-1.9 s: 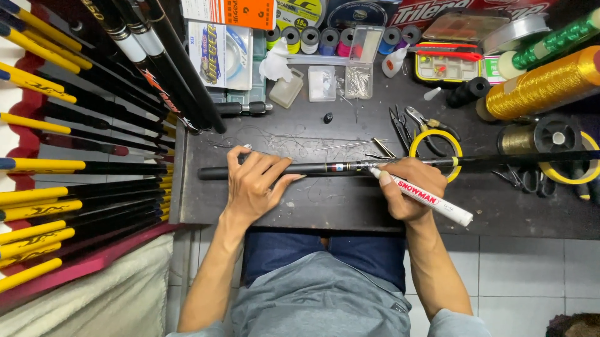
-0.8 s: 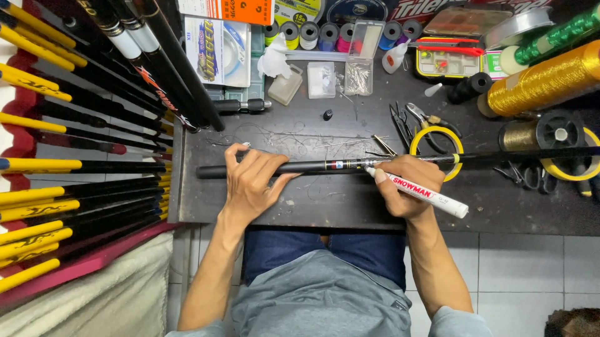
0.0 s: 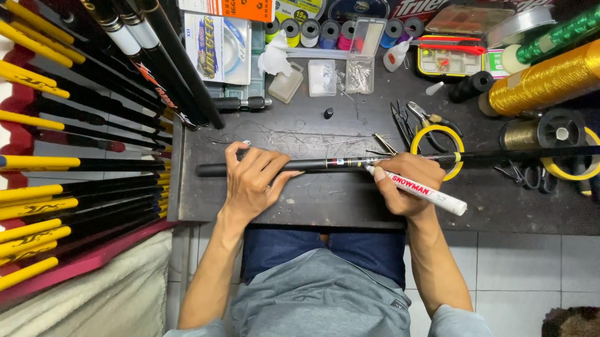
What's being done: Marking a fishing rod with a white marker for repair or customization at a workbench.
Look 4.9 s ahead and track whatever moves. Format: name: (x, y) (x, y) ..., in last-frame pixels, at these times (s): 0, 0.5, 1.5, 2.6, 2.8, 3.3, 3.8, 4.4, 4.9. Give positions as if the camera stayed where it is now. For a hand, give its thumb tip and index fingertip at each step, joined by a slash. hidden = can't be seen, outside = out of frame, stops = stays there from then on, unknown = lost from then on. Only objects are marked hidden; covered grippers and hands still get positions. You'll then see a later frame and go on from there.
black fishing rod with metal reel seat: (457, 157) (456, 157) (456, 157) (456, 158) (456, 158) (459, 155) (489, 159) outside (551, 61)
white Snowman marker: (416, 189) (413, 189) (413, 193) (414, 192) (419, 191) (463, 222) (513, 275) (469, 256) (414, 254)
left hand: (298, 170)/(289, 160) (298, 170)/(290, 161) (298, 170)/(290, 160) (299, 170)/(290, 160) (299, 171)/(290, 159) (298, 173)/(288, 163) (287, 178)/(281, 175) (327, 228)/(329, 217) (356, 245)/(392, 226)
right hand: (374, 167)/(374, 171) (372, 167)/(372, 169) (372, 170)/(371, 172) (373, 170)/(372, 174) (376, 172)/(374, 174) (440, 201)/(445, 179) (510, 252)/(513, 228) (447, 234)/(458, 216) (382, 223)/(389, 207)

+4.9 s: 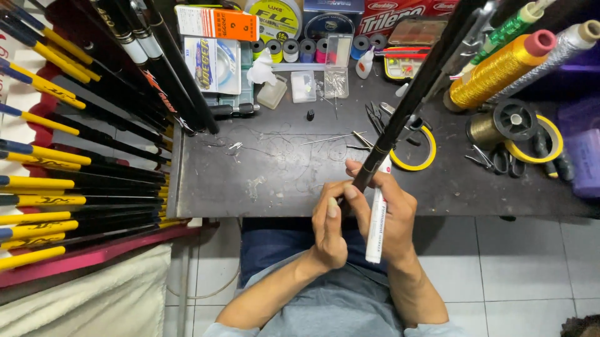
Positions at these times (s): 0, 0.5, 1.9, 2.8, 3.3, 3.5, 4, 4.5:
black fishing rod with metal reel seat: (452, 33) (368, 14) (281, 159) (269, 155) (264, 154) stops
white Snowman marker: (379, 208) (455, 209) (459, 161) (430, 171) (425, 170) stops
left hand: (327, 202)/(359, 187) (257, 180)/(267, 150) (96, 161)/(146, 142) (88, 169)/(123, 135) (90, 147)/(121, 137) (90, 150)/(122, 137) (89, 150)/(120, 139) (88, 155)/(122, 140)
right hand: (349, 184)/(355, 170) (427, 188)/(436, 178) (445, 157)/(448, 131) (391, 164)/(388, 158) (385, 155)/(380, 158) (384, 154)/(377, 157) (382, 163)/(378, 154) (384, 164)/(379, 157)

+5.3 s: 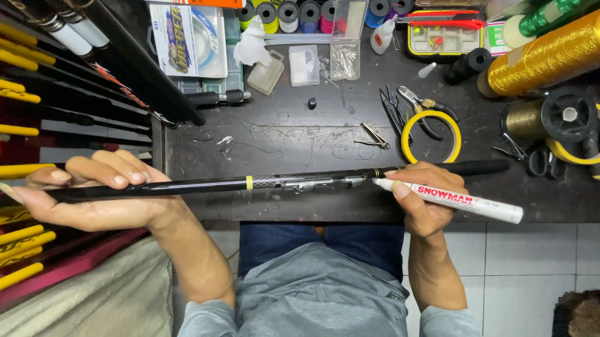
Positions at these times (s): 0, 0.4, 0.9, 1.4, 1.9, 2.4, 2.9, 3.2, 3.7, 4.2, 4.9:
white Snowman marker: (447, 198) (443, 200) (446, 196) (445, 202) (440, 200) (440, 202) (442, 199) (440, 198) (446, 195) (459, 187) (447, 202)
left hand: (19, 201)/(67, 173) (17, 201)/(65, 175) (22, 206)/(65, 175) (21, 200)/(61, 176) (20, 200)/(60, 176) (23, 199)/(63, 176) (25, 196)/(64, 178) (27, 193)/(65, 175) (23, 204)/(58, 175) (29, 212)/(62, 178) (11, 208)/(40, 178)
right hand: (397, 184)/(390, 176) (395, 183)/(389, 172) (397, 183)/(389, 175) (399, 185)/(394, 172) (395, 180)/(390, 169) (392, 185)/(387, 177) (396, 182)/(390, 174) (395, 181)/(389, 172) (400, 177)/(392, 166) (419, 177)/(410, 162) (399, 189)/(393, 177)

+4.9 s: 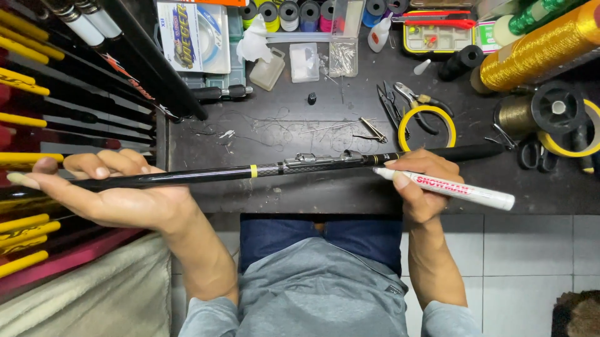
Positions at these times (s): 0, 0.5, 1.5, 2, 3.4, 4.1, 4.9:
black fishing rod with metal reel seat: (253, 171) (254, 175) (325, 165) (334, 155) stops
white Snowman marker: (442, 186) (444, 178) (497, 176) (512, 175) (417, 188) (411, 189) (409, 189)
left hand: (28, 182)/(55, 157) (25, 192)/(55, 166) (160, 157)/(192, 163) (184, 152)/(213, 149) (178, 159)/(209, 161) stops
right hand: (397, 175)/(391, 165) (433, 151)/(437, 136) (478, 166)/(490, 145) (487, 158)/(508, 141) (364, 171)/(368, 160) (363, 164)/(365, 163) (360, 165)/(362, 168)

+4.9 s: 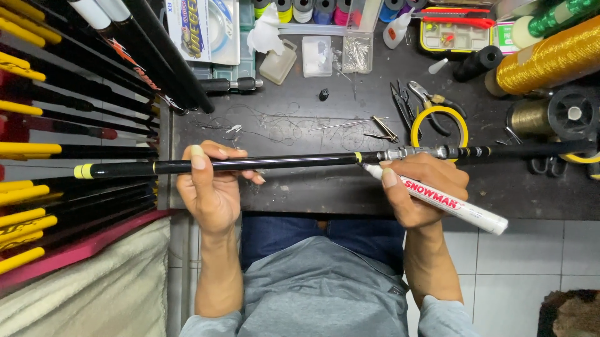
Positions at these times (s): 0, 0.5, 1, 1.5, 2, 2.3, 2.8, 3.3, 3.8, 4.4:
left hand: (194, 157)/(224, 162) (195, 157)/(223, 162) (194, 158)/(224, 161) (193, 161)/(223, 164) (189, 162)/(224, 164) (188, 162)/(225, 164) (187, 162)/(225, 164) (188, 162)/(225, 164) (189, 167)/(224, 168) (194, 171)/(224, 170)

